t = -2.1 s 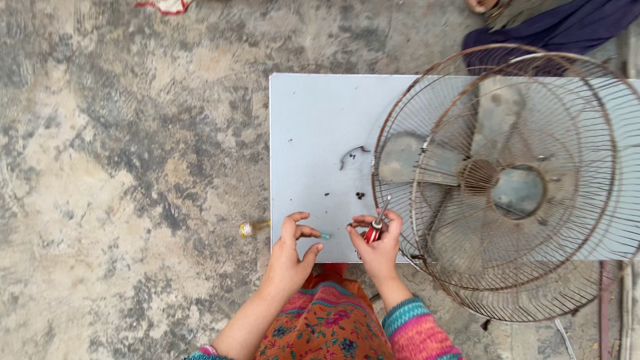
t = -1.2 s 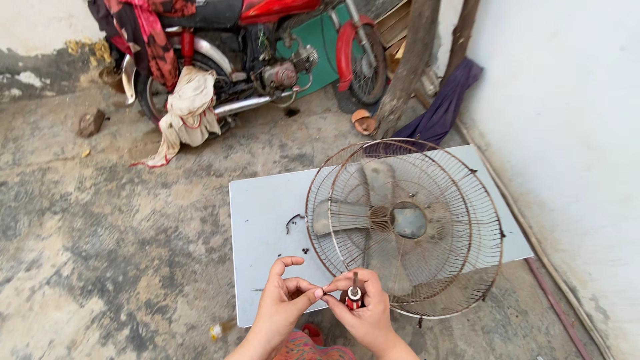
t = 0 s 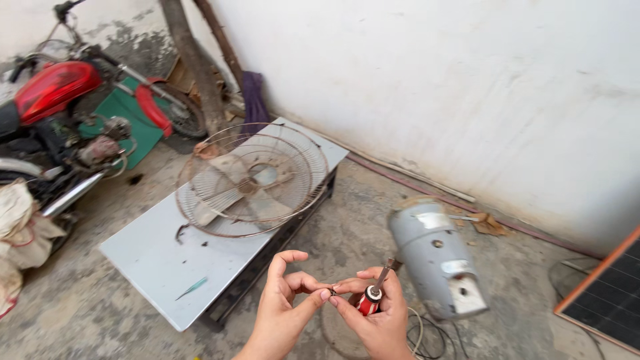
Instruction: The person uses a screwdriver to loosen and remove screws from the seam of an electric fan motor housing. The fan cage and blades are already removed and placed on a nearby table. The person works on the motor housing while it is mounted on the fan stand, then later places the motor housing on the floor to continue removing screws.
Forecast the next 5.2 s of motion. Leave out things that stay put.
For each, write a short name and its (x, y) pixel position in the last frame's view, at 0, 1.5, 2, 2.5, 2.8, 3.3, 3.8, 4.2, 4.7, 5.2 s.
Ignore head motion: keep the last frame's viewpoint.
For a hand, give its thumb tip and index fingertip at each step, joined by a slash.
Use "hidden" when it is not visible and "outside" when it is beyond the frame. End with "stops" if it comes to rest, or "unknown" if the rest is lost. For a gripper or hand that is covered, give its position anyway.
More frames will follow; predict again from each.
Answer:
red flag-patterned screwdriver: (374, 293) (546, 296) (510, 260) (489, 239) (485, 241) (479, 248) (462, 259) (459, 251) (451, 251) (460, 256)
small dark screw: (332, 291) (518, 300) (485, 266) (476, 249) (475, 250) (464, 255) (445, 266) (436, 256) (431, 252) (442, 256)
gray fan motor housing: (436, 258) (436, 258) (436, 258) (444, 261) (450, 261) (433, 259) (433, 263) (405, 261) (413, 253) (417, 259)
left hand: (327, 293)/(308, 257) (516, 299)/(499, 271) (477, 271)/(453, 242) (486, 259)/(472, 227) (486, 262)/(473, 226) (476, 268)/(465, 223) (479, 274)/(467, 234) (442, 269)/(447, 256) (435, 270)/(464, 247) (436, 275)/(473, 255)
right hand: (337, 300)/(361, 275) (523, 307)/(530, 288) (492, 271)/(496, 256) (482, 251)/(479, 237) (481, 253)/(477, 239) (469, 258)/(471, 245) (450, 269)/(454, 255) (439, 258)/(454, 243) (433, 255)/(451, 241) (442, 258)/(461, 249)

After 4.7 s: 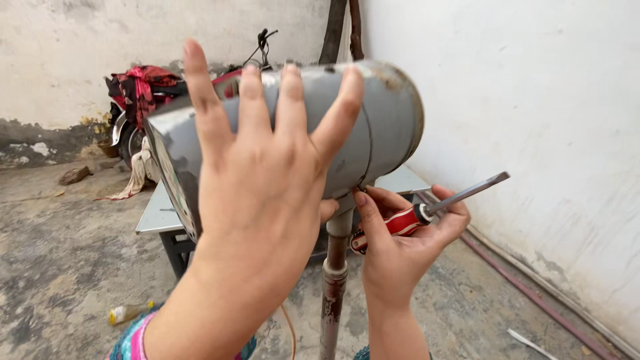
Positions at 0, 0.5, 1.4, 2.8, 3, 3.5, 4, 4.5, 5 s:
red flag-patterned screwdriver: (420, 214) (428, 216) (424, 210) (429, 158) (428, 159) (454, 169) (442, 172) (436, 169) (436, 161)
small dark screw: (361, 188) (364, 184) (362, 183) hidden hidden (384, 167) (382, 166) (385, 169) hidden
gray fan motor housing: (290, 140) (276, 143) (283, 141) (262, 148) (265, 151) (298, 135) (346, 124) (359, 135) (351, 142)
left hand: (319, 195)/(346, 58) (312, 204)/(341, 51) (306, 207)/(326, 91) (345, 189)/(354, 146) (354, 197)/(363, 154) (318, 196)/(285, 121) (334, 188)/(304, 111) (338, 189)/(299, 118) (330, 194)/(276, 123)
right hand: (363, 197)/(428, 189) (366, 195)/(431, 192) (369, 188)/(430, 183) (366, 169)/(424, 141) (367, 168)/(423, 140) (391, 170)/(454, 148) (393, 169)/(455, 151) (401, 168)/(456, 139) (393, 165)/(451, 133)

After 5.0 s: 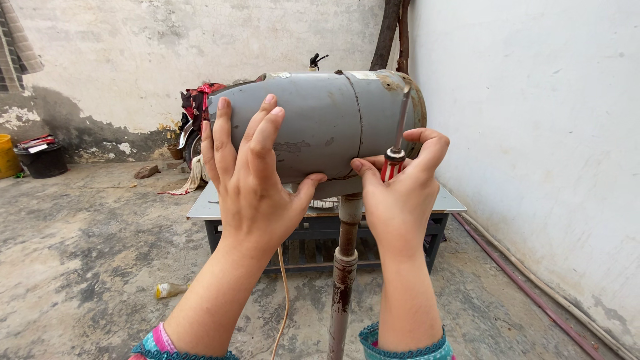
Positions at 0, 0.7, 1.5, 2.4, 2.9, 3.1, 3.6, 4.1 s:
red flag-patterned screwdriver: (395, 157) (397, 158) (397, 167) (393, 226) (376, 212) (377, 209) (376, 206) (370, 205)
gray fan motor housing: (315, 126) (292, 130) stops
left hand: (319, 172)/(277, 112) (319, 167)/(295, 134) (343, 148)/(341, 99) (326, 142)/(344, 100) (327, 141)/(338, 99) (326, 141)/(335, 98) (326, 139)/(330, 99) (328, 141)/(330, 100)
right hand: (367, 158)/(404, 137) (349, 161)/(398, 145) (350, 159)/(391, 153) (391, 242)/(454, 205) (382, 227)/(440, 189) (376, 224)/(438, 182) (380, 224)/(430, 180) (374, 223)/(423, 178)

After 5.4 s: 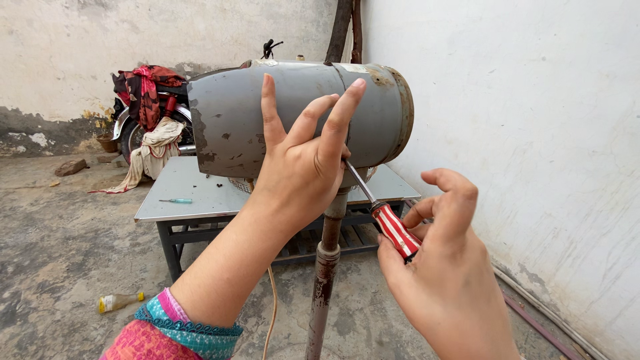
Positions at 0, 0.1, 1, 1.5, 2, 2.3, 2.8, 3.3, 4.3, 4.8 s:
left hand: (336, 139)/(354, 80) (337, 140)/(352, 82) (334, 140)/(354, 88) (331, 141)/(354, 90) (333, 145)/(361, 93) (337, 144)/(360, 97) (329, 146)/(353, 92) stops
right hand: (390, 239)/(433, 181) (390, 237)/(442, 185) (381, 248)/(414, 208) (383, 242)/(432, 208) (409, 228)/(453, 204) (394, 245)/(448, 216) (392, 239)/(441, 225) (381, 247)/(433, 232) (376, 240)/(430, 215) (378, 244)/(431, 209)

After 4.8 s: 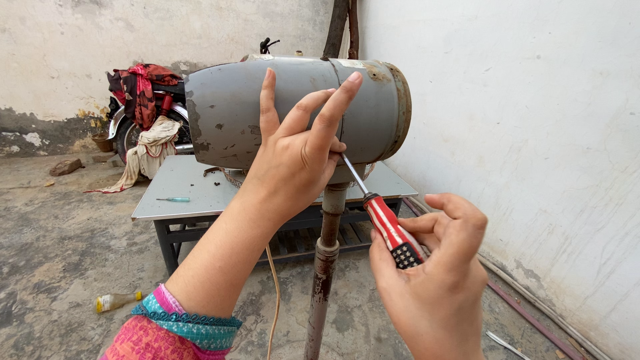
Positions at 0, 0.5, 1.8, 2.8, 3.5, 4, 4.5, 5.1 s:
red flag-patterned screwdriver: (376, 204) (378, 204) (400, 189) (413, 48) (412, 62) (424, 66) (414, 72) (390, 150)
gray fan motor housing: (299, 113) (299, 113) (301, 101) (291, 86) (284, 83) (279, 82) (278, 84) (282, 93)
left hand: (333, 140)/(352, 80) (335, 140)/(362, 82) (248, 98)/(214, 72) (214, 73)/(165, 40) (229, 84)/(189, 59) (224, 82)/(188, 54) (225, 88)/(185, 68) (295, 154)/(259, 140)
right hand: (380, 233)/(432, 197) (401, 222)/(433, 200) (386, 216)/(435, 198) (400, 63)/(415, 43) (395, 69)/(407, 49) (404, 73)/(409, 58) (396, 75)/(401, 63) (377, 165)/(397, 142)

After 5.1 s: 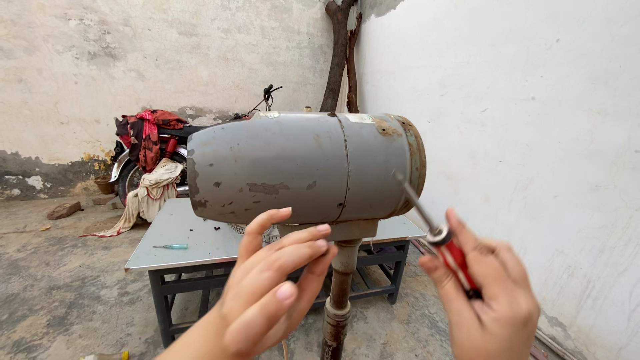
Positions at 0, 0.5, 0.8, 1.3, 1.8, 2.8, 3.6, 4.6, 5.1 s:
red flag-patterned screwdriver: (441, 238) (432, 293) (424, 297) (432, 303) (427, 305) (405, 292) (405, 284) (402, 282) (393, 292)
small dark screw: (341, 205) (343, 211) (343, 213) (341, 213) (343, 217) (347, 224) (348, 220) stops
left hand: (332, 261)/(295, 271) (342, 221)/(302, 227) (345, 221)/(316, 220) (343, 220)/(317, 214) (345, 217)/(320, 211) (334, 214)/(289, 208) (340, 219)/(318, 220) stops
right hand: (427, 257)/(448, 227) (421, 316)/(449, 279) (414, 323)/(440, 284) (421, 328)/(445, 292) (416, 330)/(457, 300) (401, 328)/(423, 294) (412, 314)/(423, 293) (418, 319)/(422, 299) (407, 339)/(440, 355)

